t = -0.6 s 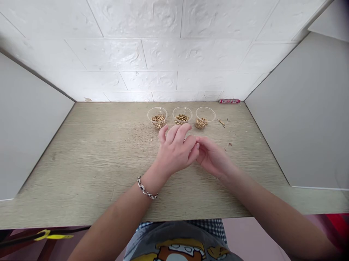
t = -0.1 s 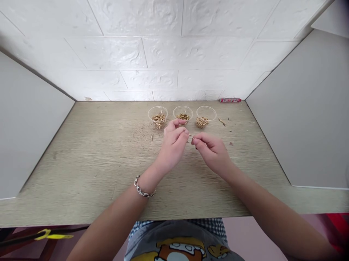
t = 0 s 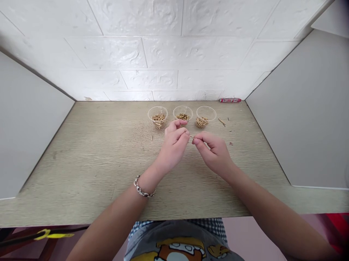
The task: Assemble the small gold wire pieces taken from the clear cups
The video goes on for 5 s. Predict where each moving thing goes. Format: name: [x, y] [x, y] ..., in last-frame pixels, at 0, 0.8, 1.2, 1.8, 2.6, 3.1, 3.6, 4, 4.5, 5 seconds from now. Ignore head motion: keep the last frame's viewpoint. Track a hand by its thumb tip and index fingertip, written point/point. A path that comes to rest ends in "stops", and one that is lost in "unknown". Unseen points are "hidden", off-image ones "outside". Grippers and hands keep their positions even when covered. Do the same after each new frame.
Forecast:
small gold wire piece: [190, 135] [192, 138] [192, 138] [193, 137] [191, 140] [192, 143] [193, 145] [196, 147] [196, 147] hidden
small gold wire piece: [194, 137] [194, 139] [194, 139] [195, 139] [194, 144] [196, 147] [195, 149] [197, 149] [198, 149] hidden
left hand: [187, 132]/[187, 143] [189, 134]/[188, 145] [190, 134]/[187, 145] [191, 134]/[191, 143] [192, 140]/[183, 148] [193, 141]/[184, 150] [197, 141]/[185, 151] [199, 142]/[203, 148] [200, 143]/[203, 148] [184, 129]/[189, 133]
right hand: [196, 141]/[195, 147] [197, 141]/[197, 148] [198, 142]/[197, 149] [198, 142]/[196, 146] [198, 147]/[194, 151] [200, 149]/[199, 155] [199, 151]/[199, 156] [200, 153]/[200, 159] [200, 153]/[198, 159] [204, 138]/[205, 148]

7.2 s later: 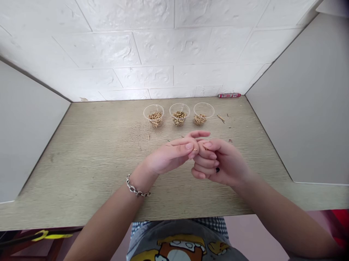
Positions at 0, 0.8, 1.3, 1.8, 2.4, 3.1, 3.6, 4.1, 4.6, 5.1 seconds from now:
small gold wire piece: [196, 150] [203, 143] [203, 145] [204, 147] [205, 147] [205, 148] [202, 144] stops
small gold wire piece: [206, 149] [206, 144] [207, 145] [207, 147] [208, 147] [208, 148] [205, 143] [202, 140] [202, 141] [203, 142]
left hand: [195, 144]/[187, 160] [202, 143]/[196, 160] [199, 147]/[198, 159] [201, 149]/[198, 161] [203, 150]/[197, 163] [204, 150]/[198, 163] [202, 146]/[196, 160] [197, 142]/[191, 156] stops
right hand: [201, 147]/[216, 158] [204, 143]/[210, 157] [205, 143]/[208, 160] [207, 145]/[207, 160] [209, 145]/[209, 160] [207, 146]/[205, 159] [204, 141]/[206, 156] [202, 137]/[205, 152] stops

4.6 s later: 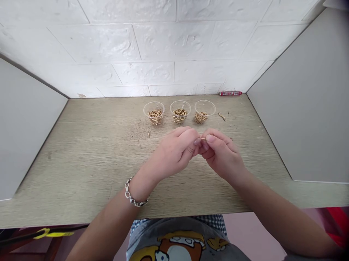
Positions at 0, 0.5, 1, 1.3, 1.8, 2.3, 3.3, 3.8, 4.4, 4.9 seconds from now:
small gold wire piece: [202, 139] [202, 140] [201, 141] [200, 141] [202, 143] [201, 140] [199, 140] [196, 141] [195, 145] [193, 146]
small gold wire piece: [204, 138] [205, 140] [203, 141] [203, 141] [205, 142] [203, 141] [202, 141] [198, 143] [197, 147] [195, 147]
left hand: [200, 140]/[194, 154] [200, 141]/[194, 154] [198, 142]/[192, 156] [196, 141]/[191, 152] [201, 143]/[201, 156] [199, 140]/[195, 155] [200, 139]/[191, 153] [196, 140]/[184, 151] [196, 141]/[187, 154] [196, 142]/[188, 155]
right hand: [204, 135]/[208, 151] [206, 137]/[205, 151] [203, 138]/[203, 152] [201, 138]/[210, 151] [203, 140]/[212, 151] [204, 138]/[202, 153] [203, 139]/[205, 152] [198, 146]/[204, 156] [198, 149]/[201, 159] [197, 151]/[200, 159]

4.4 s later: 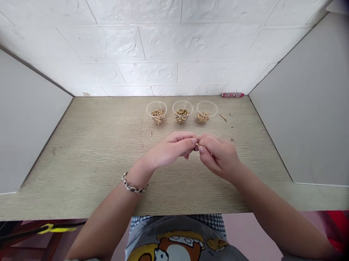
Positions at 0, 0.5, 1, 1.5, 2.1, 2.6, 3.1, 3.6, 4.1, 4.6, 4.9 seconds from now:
small gold wire piece: [196, 144] [195, 144] [195, 147] [195, 147] [195, 147] [196, 142] [195, 140] hidden hidden hidden [198, 136]
small gold wire piece: [198, 146] [197, 146] [197, 148] [197, 148] [197, 149] [197, 145] hidden hidden hidden hidden [204, 134]
left hand: [198, 140]/[189, 153] [198, 141]/[189, 153] [199, 144]/[193, 156] [199, 144]/[191, 156] [199, 145]/[193, 156] [197, 140]/[190, 153] [194, 138]/[187, 150] [192, 139]/[186, 148] [192, 140]/[186, 149] [193, 131]/[188, 144] [198, 137]/[195, 144]
right hand: [199, 148]/[203, 158] [198, 150]/[201, 158] [200, 149]/[205, 160] [199, 150]/[204, 159] [199, 149]/[205, 159] [199, 145]/[201, 156] [196, 139]/[202, 152] [194, 136]/[202, 148] [194, 141]/[202, 148] [199, 138]/[204, 146] [205, 137]/[206, 146]

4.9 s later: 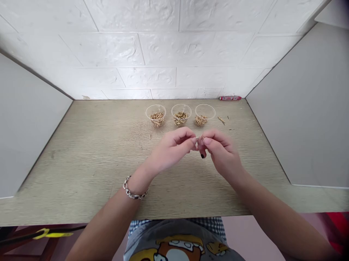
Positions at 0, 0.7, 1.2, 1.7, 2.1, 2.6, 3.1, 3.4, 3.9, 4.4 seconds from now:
small gold wire piece: [202, 137] hidden hidden [204, 147] [201, 146] [199, 144] [197, 143] stops
left hand: [196, 140]/[194, 147] [194, 137]/[191, 149] [194, 133]/[189, 155] [195, 134]/[188, 157] [196, 134]/[189, 157] [196, 129]/[186, 153] [197, 131]/[189, 155] [197, 131]/[188, 154] [198, 128]/[188, 154] [198, 132]/[188, 154]
right hand: [204, 140]/[204, 149] [202, 143]/[207, 152] [201, 143]/[206, 153] [205, 144]/[205, 154] [205, 145]/[206, 155] [202, 143]/[202, 152] [197, 144]/[198, 154] [197, 144]/[200, 155] [196, 143]/[199, 155] [197, 142]/[198, 152]

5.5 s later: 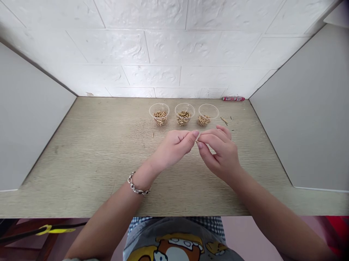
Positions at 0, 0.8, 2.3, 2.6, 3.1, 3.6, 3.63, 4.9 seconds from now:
small gold wire piece: [196, 141] [197, 140] hidden hidden hidden hidden hidden [191, 149]
left hand: [200, 131]/[184, 150] [200, 132]/[186, 149] [203, 136]/[186, 152] [191, 125]/[184, 141] [184, 144]/[182, 149] [183, 146]/[178, 150] [183, 146]/[179, 151] [186, 145]/[192, 145]
right hand: [200, 143]/[198, 147] [201, 144]/[199, 149] [199, 143]/[198, 148] [201, 140]/[199, 146] [202, 135]/[201, 141] [199, 136]/[198, 142] [200, 135]/[199, 141] [204, 130]/[201, 135]

